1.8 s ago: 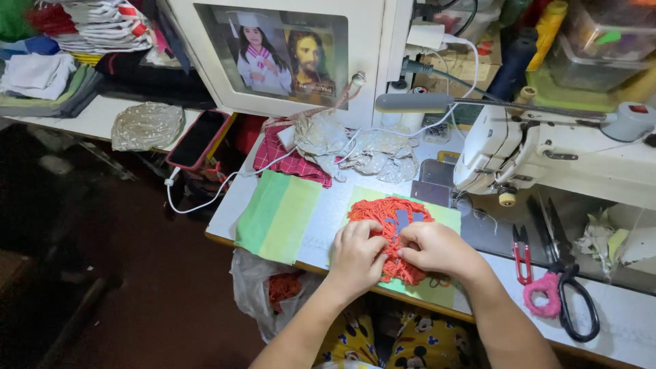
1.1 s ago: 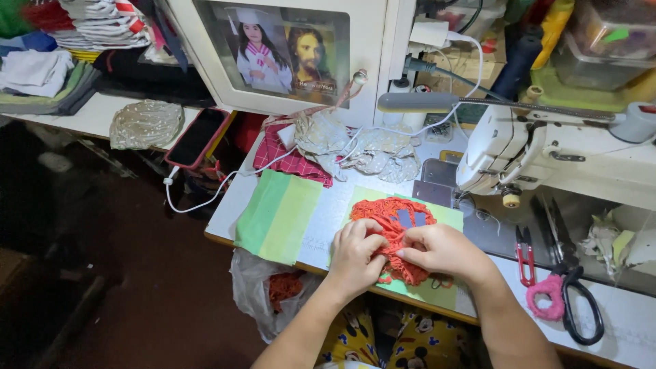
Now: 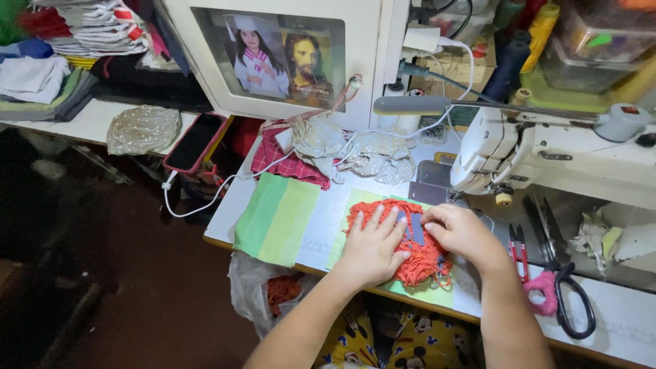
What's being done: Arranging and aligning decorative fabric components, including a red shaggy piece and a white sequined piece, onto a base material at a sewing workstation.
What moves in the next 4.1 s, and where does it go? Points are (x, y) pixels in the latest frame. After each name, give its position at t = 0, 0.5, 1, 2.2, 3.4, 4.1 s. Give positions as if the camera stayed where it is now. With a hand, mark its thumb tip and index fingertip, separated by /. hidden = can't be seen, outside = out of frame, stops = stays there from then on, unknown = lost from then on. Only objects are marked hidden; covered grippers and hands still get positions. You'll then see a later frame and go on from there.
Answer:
left hand: (409, 251)/(404, 222) (384, 246)/(382, 235) (406, 277)/(400, 273) (391, 278)/(391, 265) (387, 273)/(373, 262) (428, 261)/(429, 225)
right hand: (428, 225)/(424, 225) (425, 249)/(420, 243) (422, 277)/(423, 273) (441, 276)/(434, 265) (446, 258)/(443, 240) (444, 270)/(447, 271)

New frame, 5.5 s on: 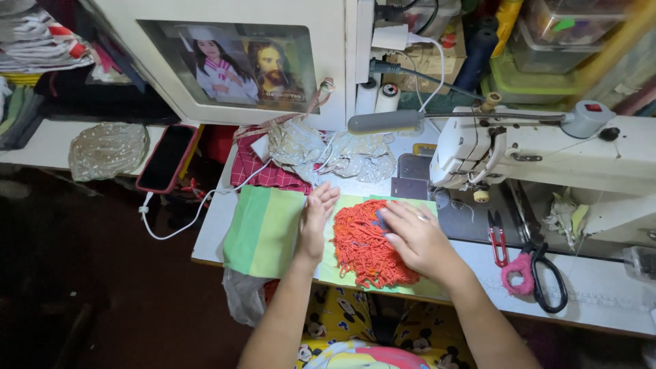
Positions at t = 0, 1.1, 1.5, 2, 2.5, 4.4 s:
light green base fabric: (379, 245) (379, 245) (379, 245) (373, 235) (373, 235) (368, 226)
left hand: (307, 197)/(327, 183) (336, 201)/(340, 183) (369, 227)/(370, 207) (341, 208)/(344, 192) (364, 209)/(369, 192) (357, 98)/(377, 82)
right hand: (388, 236)/(380, 212) (397, 202)/(386, 194) (370, 224)/(366, 208) (394, 192)/(382, 186) (381, 207)/(381, 199) (379, 202)/(377, 198)

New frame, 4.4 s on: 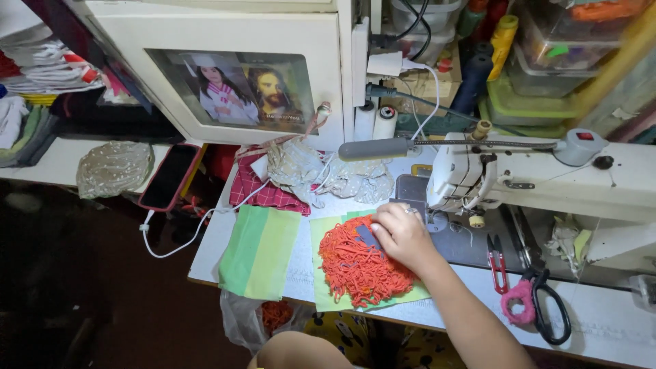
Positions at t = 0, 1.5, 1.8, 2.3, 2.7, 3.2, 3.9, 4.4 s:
red shaggy yarn pile: (364, 261) (356, 246) stops
right hand: (375, 226)/(373, 222) (336, 259)/(336, 224) (338, 262)/(337, 227) (349, 289)/(345, 275) (343, 280)/(346, 271) (344, 280)/(332, 251) (343, 281)/(335, 256) (338, 278)/(334, 254)

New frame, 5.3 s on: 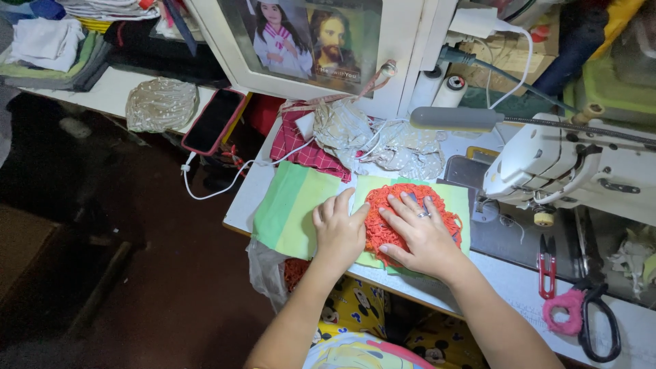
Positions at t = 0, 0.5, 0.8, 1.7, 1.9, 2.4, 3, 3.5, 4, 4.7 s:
left hand: (358, 220)/(367, 210) (361, 217)/(364, 204) (369, 219)/(364, 202) (379, 215)/(382, 203) (417, 234)/(406, 201) (412, 252)/(408, 236) (409, 263)/(402, 264) (370, 247)/(367, 248) (385, 259)/(378, 246) (390, 255)/(376, 251)
right hand: (381, 249)/(381, 214) (384, 245)/(380, 220) (401, 226)/(394, 205) (419, 207)/(413, 192) (422, 204)/(414, 190) (438, 232)/(428, 226) (427, 267)/(424, 265) (428, 270)/(425, 262) (409, 258)/(407, 257) (452, 265)/(448, 257)

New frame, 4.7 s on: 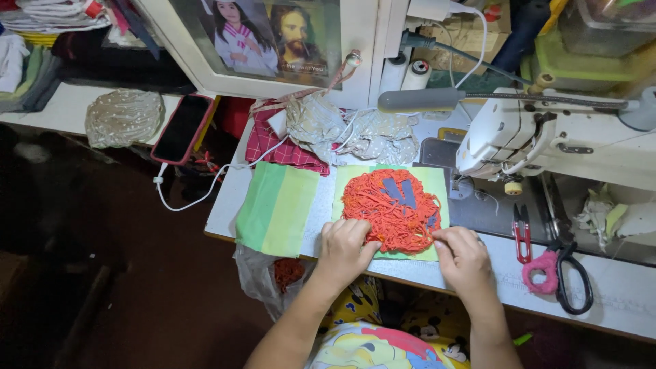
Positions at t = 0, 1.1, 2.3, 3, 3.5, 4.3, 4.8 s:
left hand: (378, 243)/(364, 240) (403, 219)/(393, 190) (406, 237)/(388, 199) (389, 239)/(390, 239) (403, 239)/(395, 237) (378, 235)/(373, 222) (377, 244)/(381, 235)
right hand: (438, 244)/(433, 237) (468, 210)/(458, 188) (414, 238)/(424, 207) (439, 241)/(431, 231) (426, 252)/(424, 244) (417, 250)/(418, 226) (410, 238)/(408, 230)

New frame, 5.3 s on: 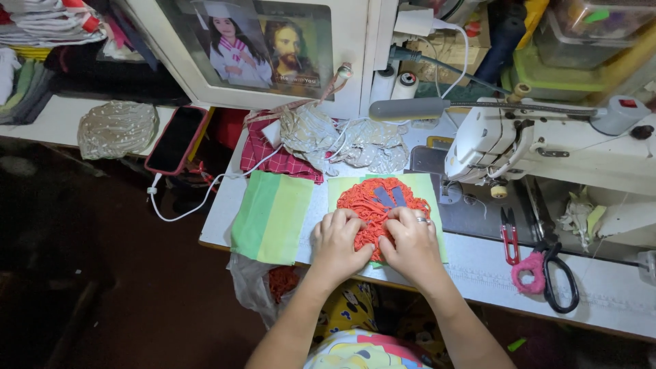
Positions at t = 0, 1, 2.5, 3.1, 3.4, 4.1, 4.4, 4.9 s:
left hand: (368, 247)/(363, 231) (375, 241)/(377, 232) (366, 252)/(360, 235) (370, 248)/(367, 235) (367, 244)/(361, 222) (319, 212)/(328, 191) (320, 208)/(332, 184) (356, 239)/(366, 234)
right hand: (382, 238)/(388, 233) (388, 239)/(394, 234) (391, 256)/(396, 239) (380, 249)/(392, 219) (377, 245)/(378, 218) (440, 229)/(421, 203) (415, 193)/(392, 183) (386, 249)/(376, 232)

